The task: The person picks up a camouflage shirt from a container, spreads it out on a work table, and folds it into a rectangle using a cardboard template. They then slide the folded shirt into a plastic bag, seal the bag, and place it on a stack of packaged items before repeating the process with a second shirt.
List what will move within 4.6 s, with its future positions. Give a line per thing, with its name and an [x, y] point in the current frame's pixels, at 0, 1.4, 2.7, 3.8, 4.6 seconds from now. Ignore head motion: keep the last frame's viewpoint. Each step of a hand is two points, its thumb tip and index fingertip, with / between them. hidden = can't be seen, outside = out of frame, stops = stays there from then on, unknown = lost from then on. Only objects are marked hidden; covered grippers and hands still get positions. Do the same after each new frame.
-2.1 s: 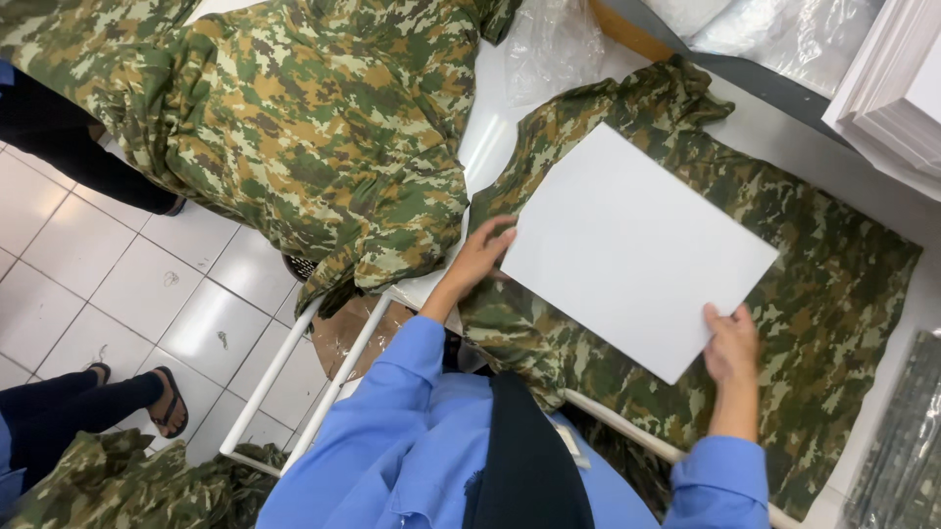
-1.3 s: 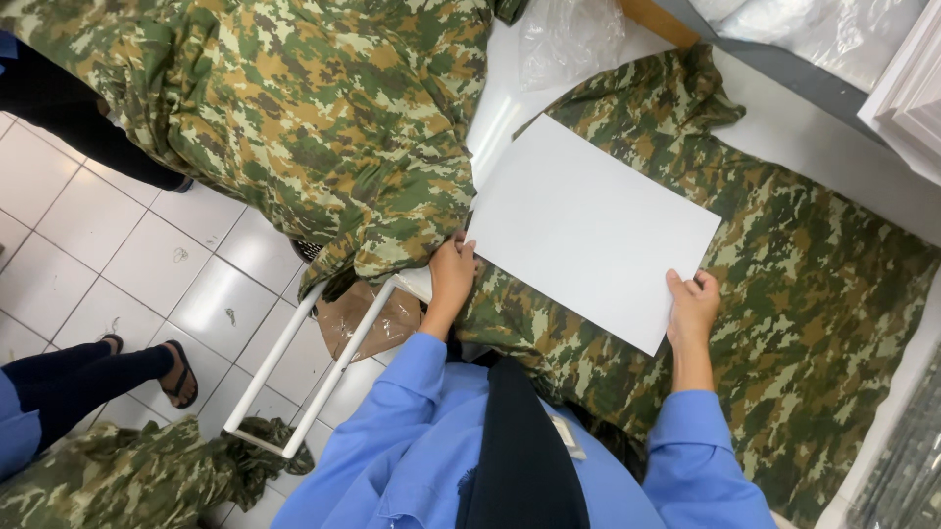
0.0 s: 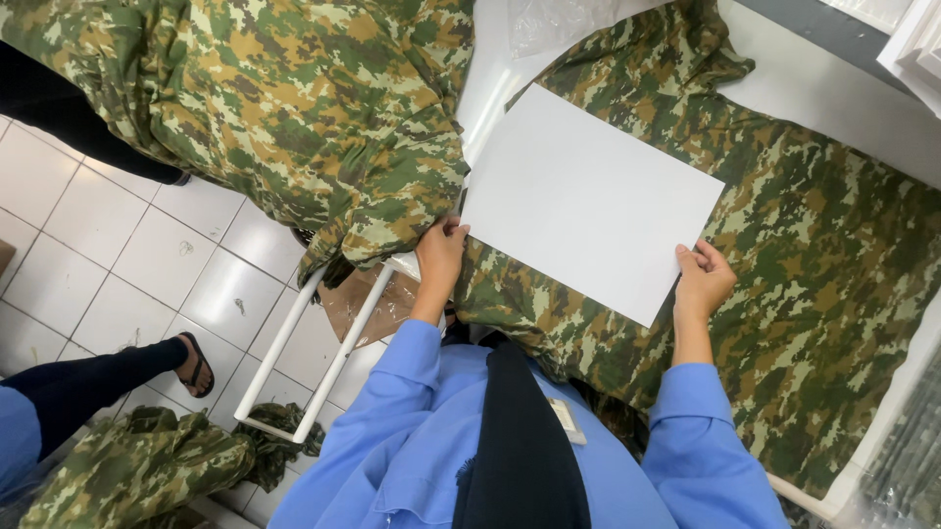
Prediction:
camouflage shirt: [720, 238] outside outside outside [767, 254]
white cardboard template: [590, 203] [513, 141] stops
left hand: [466, 236]/[461, 232] [528, 245]/[517, 234] [514, 206]/[488, 209] [676, 42]/[669, 26] [519, 220]/[513, 222]
right hand: [680, 254]/[698, 246] [686, 295]/[701, 288] [868, 368]/[897, 369] [923, 230]/[938, 219] [758, 266]/[767, 259]

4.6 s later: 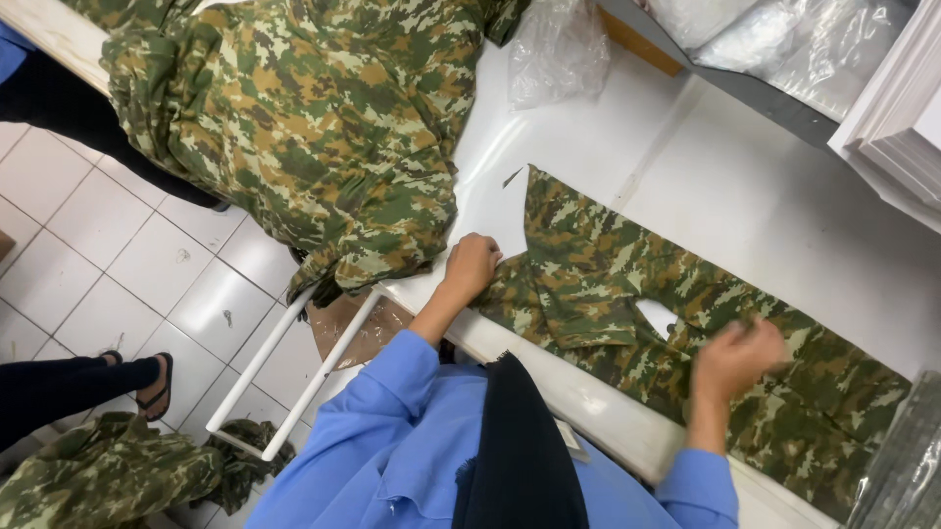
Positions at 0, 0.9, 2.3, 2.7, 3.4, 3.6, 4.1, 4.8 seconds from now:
camouflage shirt: [691, 323] [677, 303] [655, 286] [651, 288] [648, 280] [656, 280] [731, 343] [731, 343]
small white plastic clip: hidden hidden [549, 196] [530, 188] [549, 191] [550, 191] [567, 211] [592, 243]
left hand: [506, 262]/[501, 263] [533, 244]/[529, 247] [525, 223]/[524, 220] [522, 223]/[513, 204] [527, 223]/[514, 208] [525, 222]/[512, 212] [535, 229]/[539, 211] [632, 298]/[642, 269]
right hand: [729, 326]/[739, 320] [530, 275]/[529, 261] [554, 213]/[548, 202] [531, 207]/[525, 207] [528, 203]/[525, 212] [527, 210]/[526, 216] [663, 266]/[670, 238] [812, 446]/[830, 430]

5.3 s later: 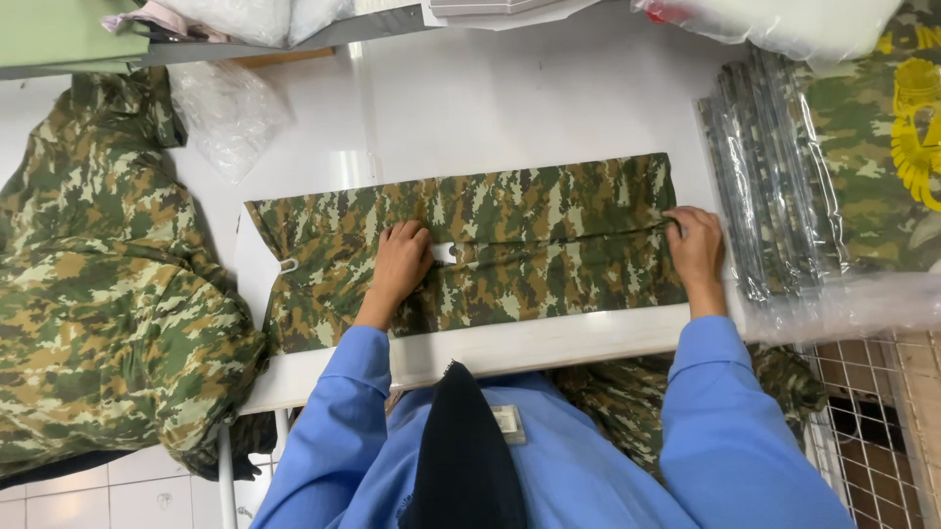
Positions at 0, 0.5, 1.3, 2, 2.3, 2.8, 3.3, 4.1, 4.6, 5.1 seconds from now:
camouflage shirt: [473, 253] [475, 251] [470, 246] [488, 263] [454, 295] [343, 272] [339, 256] [386, 280] [385, 270] [382, 259]
left hand: [429, 255]/[427, 254] [445, 278]/[436, 272] [448, 248]/[448, 246] [483, 273]/[484, 242] [353, 290]/[324, 268] [313, 315]/[299, 290] [294, 263]/[259, 234] [355, 269]/[335, 267] [328, 194]/[329, 193] [328, 196]/[320, 200]
right hand: [675, 228]/[667, 217] [674, 244]/[684, 234] [657, 218]/[693, 219] [720, 198]/[699, 203] [650, 203]/[646, 169] [302, 270]/[326, 238] [468, 192]/[477, 174] [460, 213]/[473, 217] [462, 173]/[468, 171] [463, 172]/[466, 166]

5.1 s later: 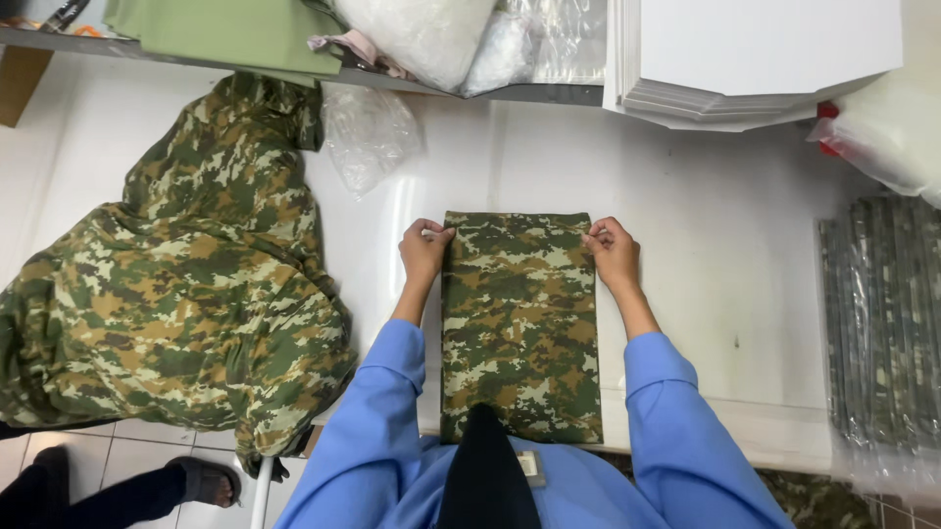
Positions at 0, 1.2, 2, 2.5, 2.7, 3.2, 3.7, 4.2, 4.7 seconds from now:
camouflage shirt: [520, 326] [517, 334] [478, 324] [515, 328] [515, 330] [522, 284] [514, 291] stops
white cardboard template: hidden [512, 225] [439, 229] [499, 222] [507, 225] [427, 323] [512, 401] [508, 403] [504, 401]
left hand: [455, 239]/[445, 241] [456, 241]/[453, 239] [448, 248]/[449, 236] [447, 242]/[451, 235] [444, 244]/[446, 240] [474, 405]/[467, 397] [451, 362]/[439, 375] [439, 386]/[427, 401] [432, 388]/[422, 384]
right hand: [587, 245]/[593, 241] [581, 239]/[585, 237] [377, 153]/[361, 146] [595, 253]/[602, 253] [588, 350]/[603, 346] [512, 233]/[508, 212] [591, 377]/[591, 387] [578, 381]/[587, 394] [578, 392]/[591, 385]

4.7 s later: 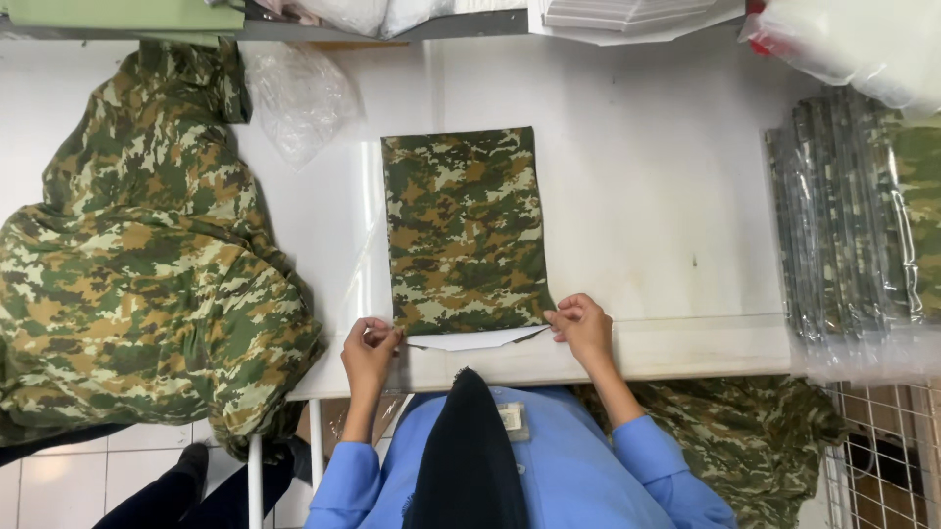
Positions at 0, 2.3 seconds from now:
camouflage shirt: [465, 232] [490, 213]
white cardboard template: [473, 339] [513, 330]
left hand: [402, 338]/[392, 335] [447, 295]/[449, 275]
right hand: [548, 322]/[561, 314] outside

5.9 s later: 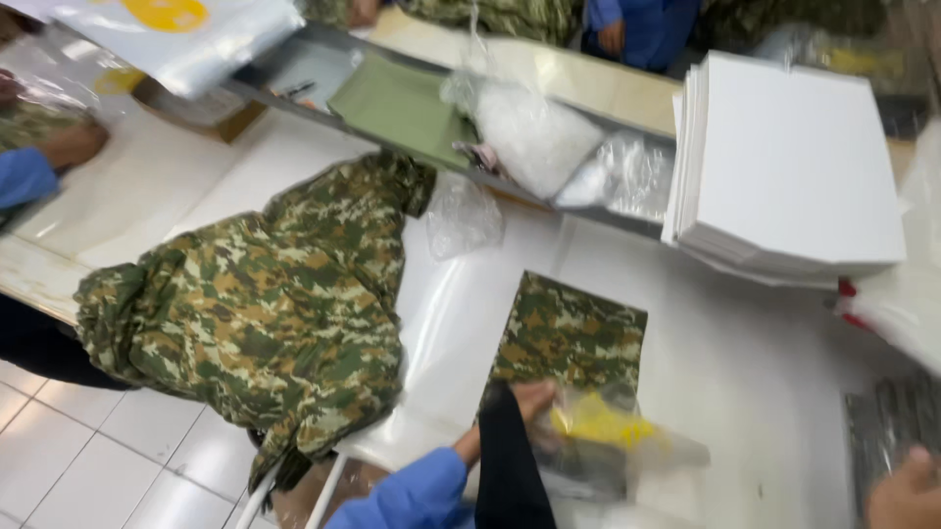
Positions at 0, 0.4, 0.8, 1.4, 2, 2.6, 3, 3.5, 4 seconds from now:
clear plastic bag with yellow emblem: [606, 433] [562, 342] [551, 326] [536, 323] [542, 342] [643, 324] [576, 352] [569, 342] [592, 295]
left hand: [556, 388]/[565, 401] [498, 310]/[524, 325] [477, 344]/[494, 340] [557, 391]/[541, 367] [562, 349]/[553, 358] [670, 374]/[679, 373] [573, 485]/[565, 479] [513, 431]/[508, 394] [522, 337]/[546, 304]
right hand: [884, 420]/[881, 432] [660, 363]/[655, 355] [622, 379]/[631, 380] [608, 404]/[611, 392] [609, 415]/[621, 428] [620, 395]/[626, 372] [553, 434]/[559, 411] [568, 471]/[576, 436] [631, 354]/[642, 320]

